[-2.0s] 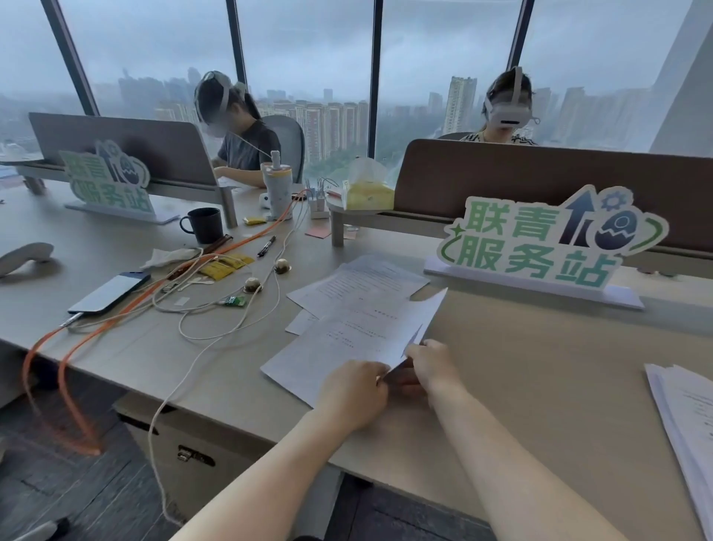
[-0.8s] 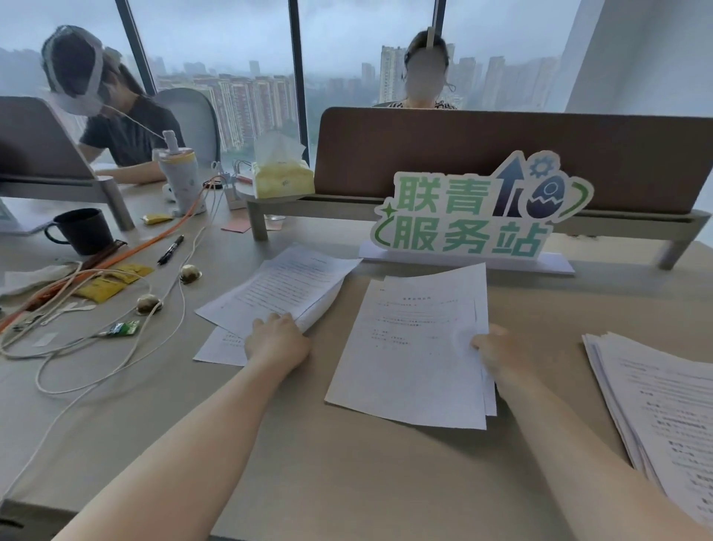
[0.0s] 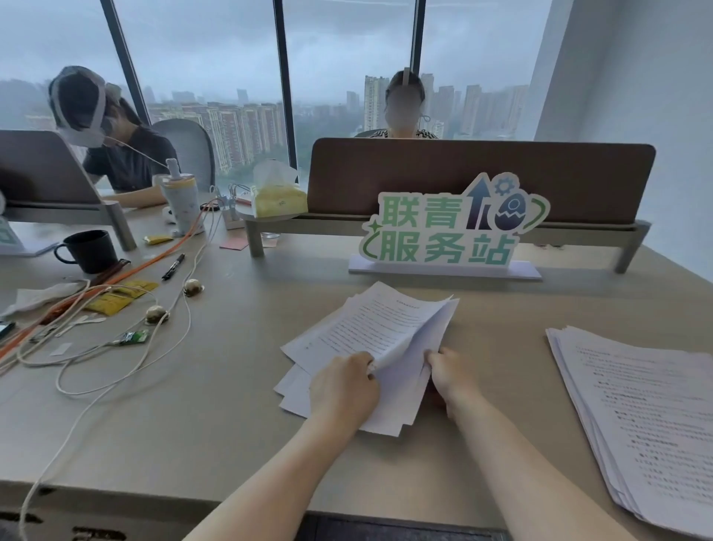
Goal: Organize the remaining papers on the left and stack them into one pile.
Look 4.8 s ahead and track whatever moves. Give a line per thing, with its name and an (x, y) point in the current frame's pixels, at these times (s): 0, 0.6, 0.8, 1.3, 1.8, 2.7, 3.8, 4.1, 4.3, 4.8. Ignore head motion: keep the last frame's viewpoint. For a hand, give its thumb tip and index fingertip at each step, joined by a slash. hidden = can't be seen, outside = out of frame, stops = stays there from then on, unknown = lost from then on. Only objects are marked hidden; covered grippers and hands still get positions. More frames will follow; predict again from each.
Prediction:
stack of printed papers: (384, 359) (373, 351) (384, 349) (405, 322) (441, 303) (651, 388) (669, 436) (653, 437) (642, 434) (619, 431)
left hand: (360, 373)/(364, 378) (381, 374)/(377, 373) (342, 347)/(313, 322) (355, 331)/(349, 328) (393, 348)/(397, 340) (584, 401)/(595, 401) (600, 420)/(570, 383) (580, 415)/(557, 380) (565, 410)/(546, 378) (544, 408)/(531, 378)
right hand: (428, 356)/(415, 363) (420, 379)/(411, 371) (419, 376)/(416, 367) (461, 340)/(452, 325) (496, 342)/(490, 329) outside outside outside (706, 433)/outside (695, 420)/outside

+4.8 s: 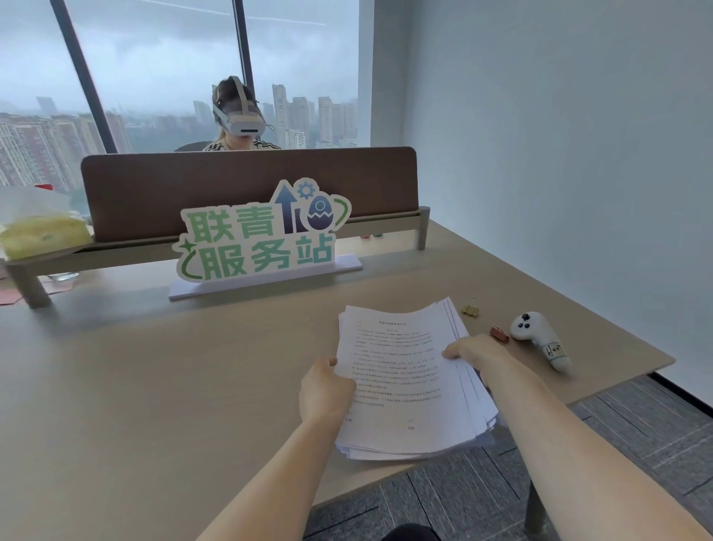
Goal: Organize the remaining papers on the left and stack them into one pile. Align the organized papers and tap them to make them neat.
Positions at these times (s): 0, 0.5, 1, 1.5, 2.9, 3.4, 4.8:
stack of printed papers: (403, 380) (389, 371) (342, 310) (313, 299) (310, 302) (294, 303) (277, 338)
left hand: (344, 383)/(337, 359) (339, 377)/(329, 372) (303, 310)/(297, 305) (272, 310)/(254, 306) (269, 315)/(260, 305) (260, 327)/(253, 316) (209, 301)/(183, 273)
right hand: (447, 354)/(465, 347) (425, 359)/(423, 338) (390, 310)/(389, 287) (360, 295)/(372, 280) (365, 301)/(356, 293) (344, 307)/(333, 295) (339, 330)/(339, 328)

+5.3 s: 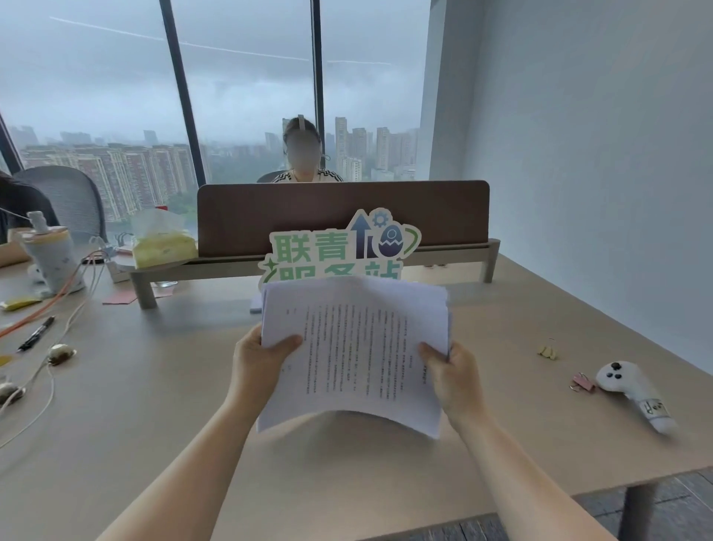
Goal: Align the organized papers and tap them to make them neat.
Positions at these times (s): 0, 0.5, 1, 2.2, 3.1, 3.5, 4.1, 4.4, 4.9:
stack of printed papers: (354, 351) (347, 358) (350, 358) (330, 349) (324, 367) (327, 370) (322, 353) (323, 364) (326, 353)
left hand: (298, 338)/(294, 333) (270, 300)/(257, 301) (259, 303)/(264, 308) (266, 359)/(259, 345) (247, 330)/(217, 287) (253, 341)/(220, 290) (249, 337)/(248, 331) (268, 387)/(264, 367) (271, 386)/(268, 364)
right hand: (422, 347)/(415, 350) (423, 320)/(431, 280) (438, 324)/(432, 299) (396, 349)/(390, 346) (409, 322)/(402, 289) (414, 323)/(402, 306) (405, 314)/(403, 308) (389, 359)/(384, 351) (390, 362)/(388, 342)

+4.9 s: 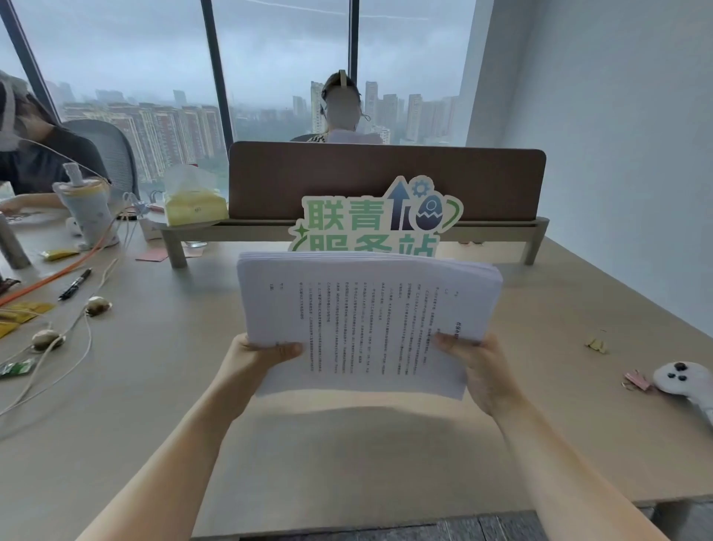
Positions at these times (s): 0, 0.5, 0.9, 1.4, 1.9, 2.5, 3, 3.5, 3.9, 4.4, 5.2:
stack of printed papers: (363, 327) (366, 337) (354, 298) (401, 277) (382, 316) (378, 316) (386, 318) (387, 321) (390, 325) (388, 328) (387, 311)
left hand: (306, 357)/(301, 334) (311, 366)/(306, 350) (312, 342)/(303, 331) (311, 306)/(302, 296) (350, 315)/(346, 309) (343, 320)/(338, 313) (331, 249)/(324, 203) (328, 244)/(331, 216) (363, 281)/(355, 277) (356, 307)/(355, 299) (353, 311)/(352, 312)
right hand: (432, 342)/(430, 321) (418, 369)/(419, 350) (444, 327)/(437, 314) (445, 287)/(439, 277) (427, 304)/(418, 306) (424, 313)/(428, 292) (465, 260)/(469, 213) (466, 254)/(460, 221) (442, 281)/(434, 281) (435, 296)/(429, 292) (428, 301)/(421, 303)

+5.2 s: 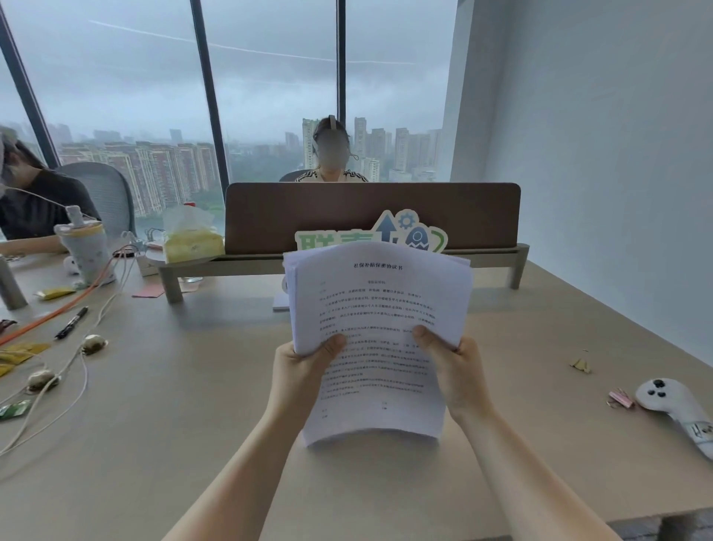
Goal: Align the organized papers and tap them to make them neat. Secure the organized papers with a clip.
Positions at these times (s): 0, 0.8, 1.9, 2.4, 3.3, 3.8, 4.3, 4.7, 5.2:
stack of printed papers: (375, 340) (375, 346) (376, 350) (440, 371) (493, 438) (489, 435) stops
yellow binder clip: (582, 366) (582, 366) (582, 366) (582, 366) (582, 366) (582, 366) (575, 362) (570, 359) (564, 355)
left hand: (344, 341)/(343, 342) (315, 282)/(278, 231) (343, 326)/(341, 326) (397, 308)/(404, 314) (445, 369)/(446, 381) (435, 350)/(443, 367) stops
right hand: (414, 329)/(406, 331) (438, 292)/(474, 236) (423, 337)/(412, 335) (486, 326)/(473, 328) (526, 390)/(512, 388) (522, 395)/(508, 391) (568, 352)/(555, 351) (593, 361)/(589, 363) (573, 349)/(572, 360)

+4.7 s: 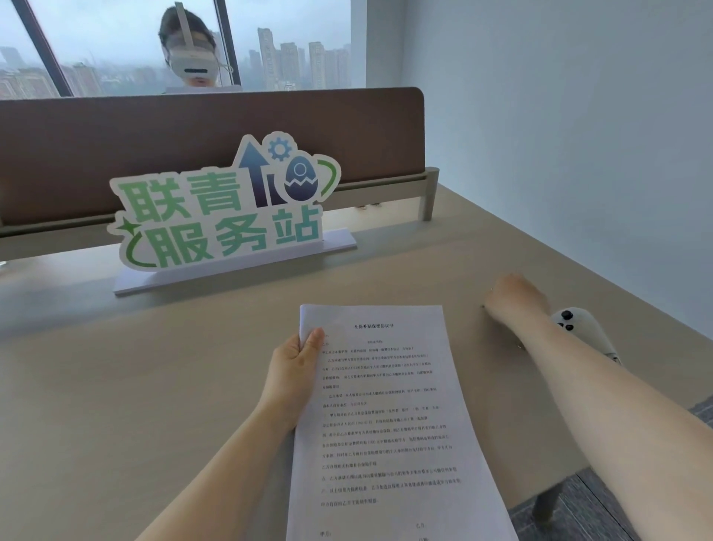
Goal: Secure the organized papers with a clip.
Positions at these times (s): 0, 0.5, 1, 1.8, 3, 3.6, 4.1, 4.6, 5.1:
yellow binder clip: (480, 302) (473, 299) (392, 274) (322, 302) (321, 312) stops
pink binder clip: hidden hidden hidden hidden hidden hidden (496, 327) (468, 323) (434, 284)
right hand: (503, 299)/(499, 300) (483, 289)/(482, 302) (386, 289)/(385, 263) (325, 301)/(313, 284) (464, 293)/(451, 295) (543, 339)/(536, 340) (501, 314)/(492, 317) (457, 301)/(452, 314) (428, 270)/(436, 289)

